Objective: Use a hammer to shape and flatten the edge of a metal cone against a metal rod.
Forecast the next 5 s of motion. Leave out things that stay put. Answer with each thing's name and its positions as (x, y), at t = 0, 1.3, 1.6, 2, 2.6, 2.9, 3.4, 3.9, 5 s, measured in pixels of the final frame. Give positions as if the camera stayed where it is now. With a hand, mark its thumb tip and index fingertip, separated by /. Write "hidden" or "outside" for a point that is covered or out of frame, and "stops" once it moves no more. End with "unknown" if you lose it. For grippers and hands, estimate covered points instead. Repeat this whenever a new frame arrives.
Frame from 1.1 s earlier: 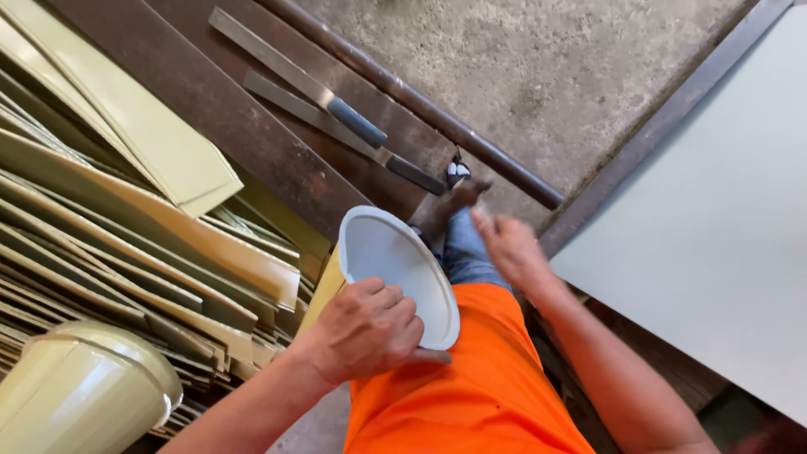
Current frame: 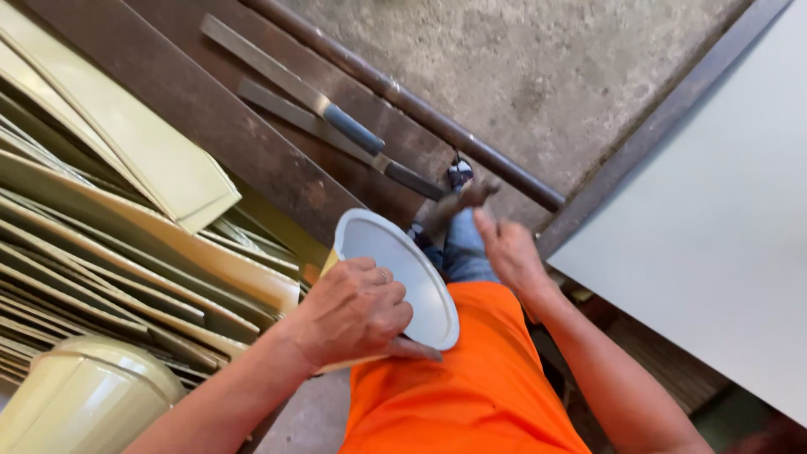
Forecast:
ball-peen hammer: (480, 217) (470, 229) (470, 234) (490, 212) (449, 229) (495, 212) (489, 215) (465, 231) (483, 220)
left hand: (429, 363)/(379, 331) (425, 357)/(370, 325) (422, 359)/(362, 322) (413, 357)/(352, 314) (411, 355)/(369, 330) (441, 358)/(383, 336) (422, 349)/(366, 311) (407, 343)/(349, 304) (419, 356)/(358, 327)
right hand: (472, 223)/(484, 249) (469, 243)/(480, 250) (470, 247)/(482, 252) (471, 230)/(475, 245) (454, 253)/(459, 249) (487, 229)/(500, 239) (474, 235)/(479, 250) (464, 245)/(476, 251) (472, 244)/(483, 252)

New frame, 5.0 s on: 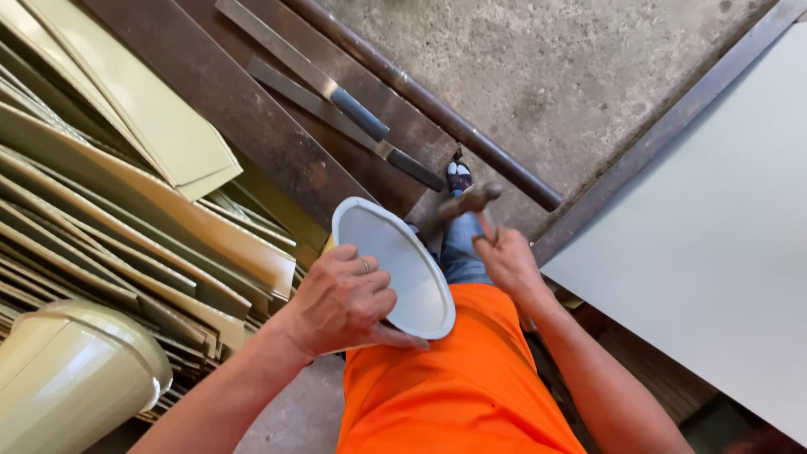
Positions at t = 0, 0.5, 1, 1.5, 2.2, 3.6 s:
yellow metal cone with grey-white end: (387, 270) (389, 278) (390, 280) (390, 278) (386, 274) (389, 287)
ball-peen hammer: (484, 222) (455, 241) (466, 221) (454, 242) (486, 217) (435, 224)
left hand: (421, 349)/(361, 317) (419, 348)/(358, 309) (408, 338)/(348, 297) (414, 349)/(362, 314) (424, 358)/(372, 327) (406, 357)/(351, 315)
right hand: (473, 245)/(482, 254) (462, 257)/(472, 260) (461, 250)/(469, 258) (456, 261)/(463, 263) (475, 241)/(486, 254) (444, 240)/(454, 248)

